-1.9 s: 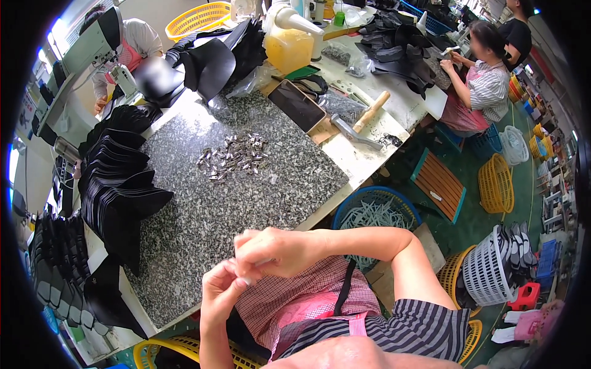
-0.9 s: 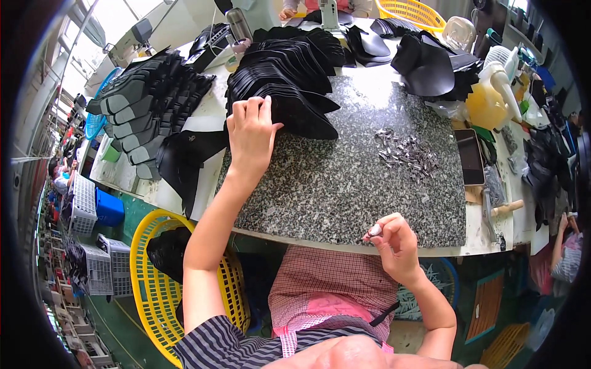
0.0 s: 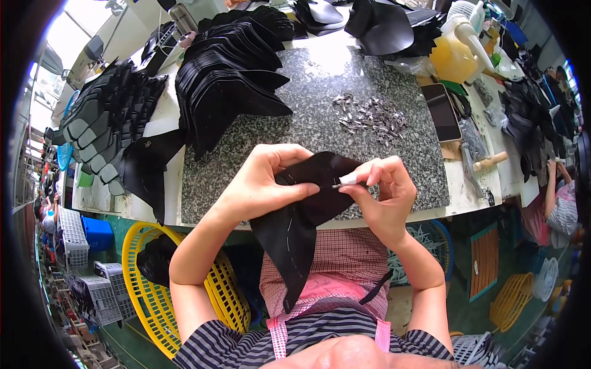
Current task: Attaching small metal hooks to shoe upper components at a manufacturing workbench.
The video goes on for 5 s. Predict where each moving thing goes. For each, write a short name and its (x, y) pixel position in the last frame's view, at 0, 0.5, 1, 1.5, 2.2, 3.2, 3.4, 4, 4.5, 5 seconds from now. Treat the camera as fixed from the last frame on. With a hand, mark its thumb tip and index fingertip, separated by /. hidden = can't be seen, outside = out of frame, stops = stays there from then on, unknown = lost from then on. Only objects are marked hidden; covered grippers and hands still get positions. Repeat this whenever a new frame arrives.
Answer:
black leather shoe upper: (297, 210) (308, 215) (318, 209) (324, 211) (330, 201) (172, 161) (169, 166) stops
small metal hook: (336, 186) (339, 187) hidden hidden hidden (168, 140) stops
small metal hook: hidden hidden hidden hidden hidden hidden hidden (407, 121) (355, 206) (344, 224)
left hand: (316, 190)/(320, 170) (323, 202)/(332, 181) (317, 195)/(320, 188) (314, 202)/(325, 200) (315, 225)/(330, 211) (147, 157)/(145, 128) (188, 172)/(185, 144) (255, 179)/(257, 159) (349, 210)/(350, 201) (337, 223)/(336, 218)
right hand: (344, 185)/(368, 180) (344, 185)/(371, 178) (339, 191)/(370, 175) (339, 201)/(368, 204) (351, 209)/(360, 183) (386, 143)/(383, 148) (400, 143)/(414, 133) (409, 126)/(409, 118) (358, 206)/(361, 202) (349, 224)/(357, 212)

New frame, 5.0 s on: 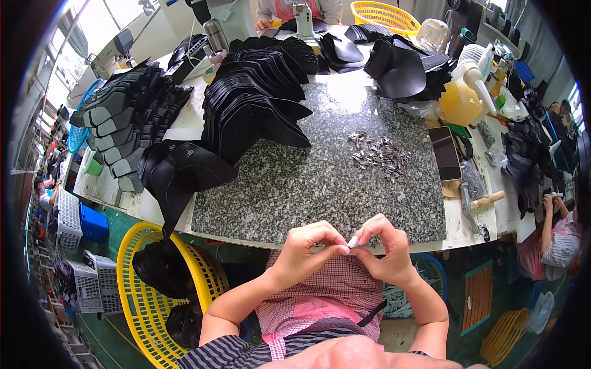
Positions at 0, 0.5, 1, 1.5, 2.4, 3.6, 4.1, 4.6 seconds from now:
black leather shoe upper: (257, 127) (257, 127) (257, 127) (266, 131) (320, 235) (328, 244) (355, 233) (334, 235)
small metal hook: (349, 248) (345, 265) (341, 246) (339, 234) (360, 210) hidden hidden hidden
left hand: (343, 247)/(342, 242) (346, 261)/(347, 261) (340, 247)/(338, 245) (263, 126)/(247, 108) (340, 216)/(350, 202) (337, 225)/(350, 219) (337, 232)/(354, 229) (319, 234)/(326, 225)
right hand: (353, 249)/(361, 238) (356, 269)/(353, 268) (351, 242)/(360, 243) (349, 237)/(357, 230) (359, 208)/(393, 200) (362, 220)/(369, 225) (358, 234)/(371, 222) (339, 233)/(368, 226)

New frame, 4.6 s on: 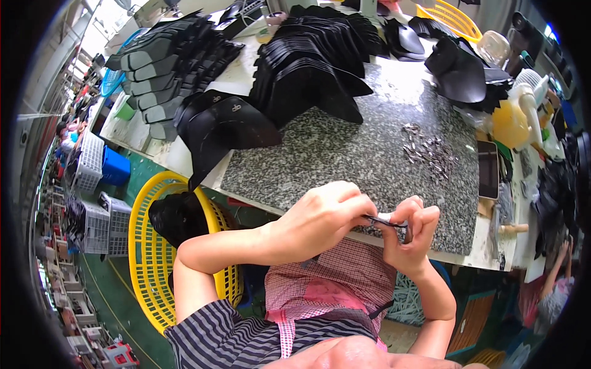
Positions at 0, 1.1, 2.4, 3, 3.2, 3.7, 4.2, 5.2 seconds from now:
black leather shoe upper: (379, 223) (195, 113) (190, 119) stops
small stack of black shoe uppers: (198, 118) (188, 113) (182, 118) stops
small metal hook: hidden hidden (403, 206) (394, 236) (393, 222) (394, 230) (393, 232) (401, 182)
left hand: (361, 219)/(371, 211) (184, 115)/(180, 83) (391, 205)/(391, 200) (387, 225)/(387, 231) (386, 216)/(383, 220) (385, 228)/(388, 224) (383, 228)/(384, 224) (302, 83)/(304, 74)
right hand: (378, 222)/(410, 222) (406, 208)/(415, 206) (398, 210)/(401, 205) (387, 237)/(389, 229) (386, 231)/(390, 223) (390, 232)/(399, 226) (391, 234)/(406, 230) (406, 183)/(417, 180)

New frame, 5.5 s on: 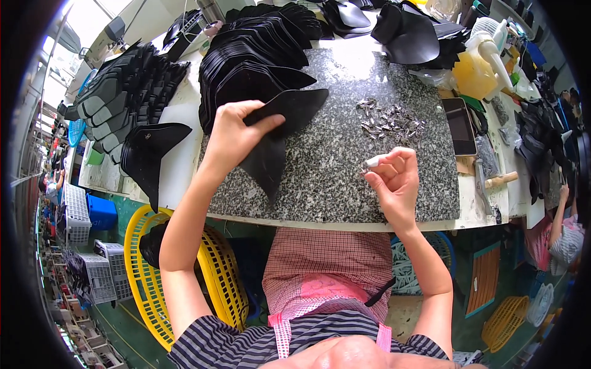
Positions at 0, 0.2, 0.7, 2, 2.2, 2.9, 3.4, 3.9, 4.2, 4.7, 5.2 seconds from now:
black leather shoe upper: (275, 134) (300, 195) (304, 218) (376, 202) (378, 202) (162, 156) (155, 150) stops
small metal hook: (364, 172) (347, 183) (342, 191) hidden hidden (167, 135) (156, 133) stops
small metal hook: hidden hidden hidden hidden hidden hidden hidden (373, 106) (361, 152) (347, 191) (343, 224)
left hand: (278, 122)/(274, 113) (308, 173)/(310, 162) (323, 200)/(334, 178) (344, 218)/(334, 210) (348, 217)/(339, 210) (157, 148)/(152, 138) (259, 135)/(262, 112) (339, 144)/(339, 128) (354, 154)/(353, 153) (344, 190)/(342, 187) (340, 213)/(341, 217)
right hand: (366, 173)/(386, 158) (354, 184)/(385, 165) (346, 188)/(379, 175) (369, 189)/(385, 176) (370, 194)/(392, 180) (401, 165)/(410, 158) (383, 106)/(379, 97) (377, 109)/(375, 109) (365, 155)/(362, 152) (356, 196)/(357, 186) (357, 234)/(366, 230)

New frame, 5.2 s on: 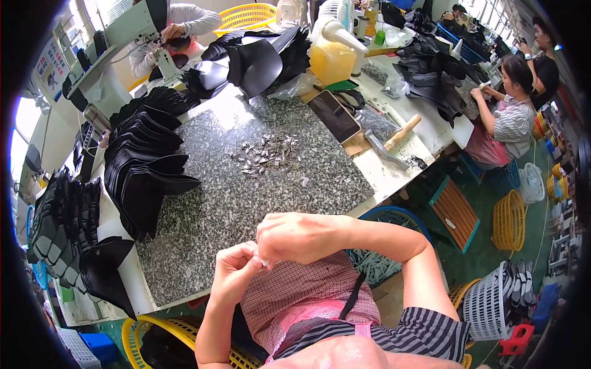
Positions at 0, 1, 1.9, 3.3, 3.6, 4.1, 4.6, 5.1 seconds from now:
black leather shoe upper: (150, 194) (150, 194) (190, 216) (259, 265) (261, 266) (265, 264) (279, 248) (265, 253)
small metal hook: (261, 262) (248, 241) (274, 235) (273, 232) (272, 233) hidden hidden hidden
left hand: (258, 254)/(261, 256) (171, 216)/(162, 202) (179, 210)/(166, 209) (262, 249)/(265, 233) (261, 249)/(265, 230) (258, 245)/(257, 240) (260, 260)/(263, 248) (255, 257)/(256, 249)
right hand: (274, 265)/(275, 258) (255, 240)/(259, 230) (278, 235)/(277, 232) (276, 228)/(297, 216) (274, 222)/(294, 200) (274, 232)/(297, 221) (283, 241)/(285, 227) (271, 243)/(290, 226)

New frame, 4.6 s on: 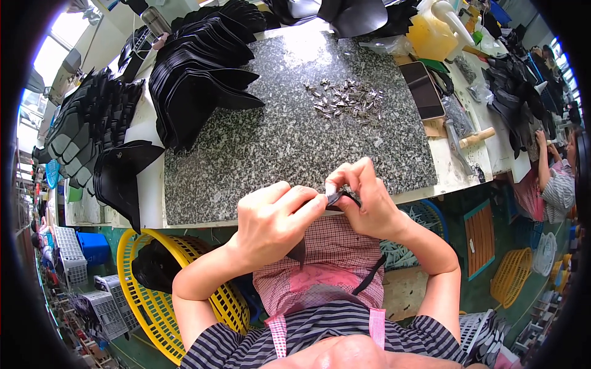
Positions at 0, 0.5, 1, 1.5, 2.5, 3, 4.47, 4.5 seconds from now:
black leather shoe upper: (332, 203) (317, 203) (147, 176) (123, 172) stops
black leather shoe upper: (201, 96) (201, 96) (201, 96) (201, 96) (201, 96) (201, 96) (282, 216) (283, 216)
small metal hook: hidden hidden (153, 152) (142, 153) (120, 154) stops
small metal hook: hidden hidden hidden hidden (335, 224) (322, 212) (317, 188) (317, 188)
left hand: (310, 210)/(320, 197) (307, 205)/(313, 196) (139, 168)/(134, 164) (164, 152)/(152, 136) (327, 226)/(332, 218) (311, 211)/(314, 204) (302, 192)/(307, 177) (302, 192)/(308, 177)
right hand: (338, 196)/(349, 183) (327, 195)/(360, 185) (314, 97)/(312, 81) (325, 75)/(317, 72) (341, 219)/(354, 230) (325, 205)/(337, 217) (322, 186)/(348, 178) (322, 187)/(348, 180)

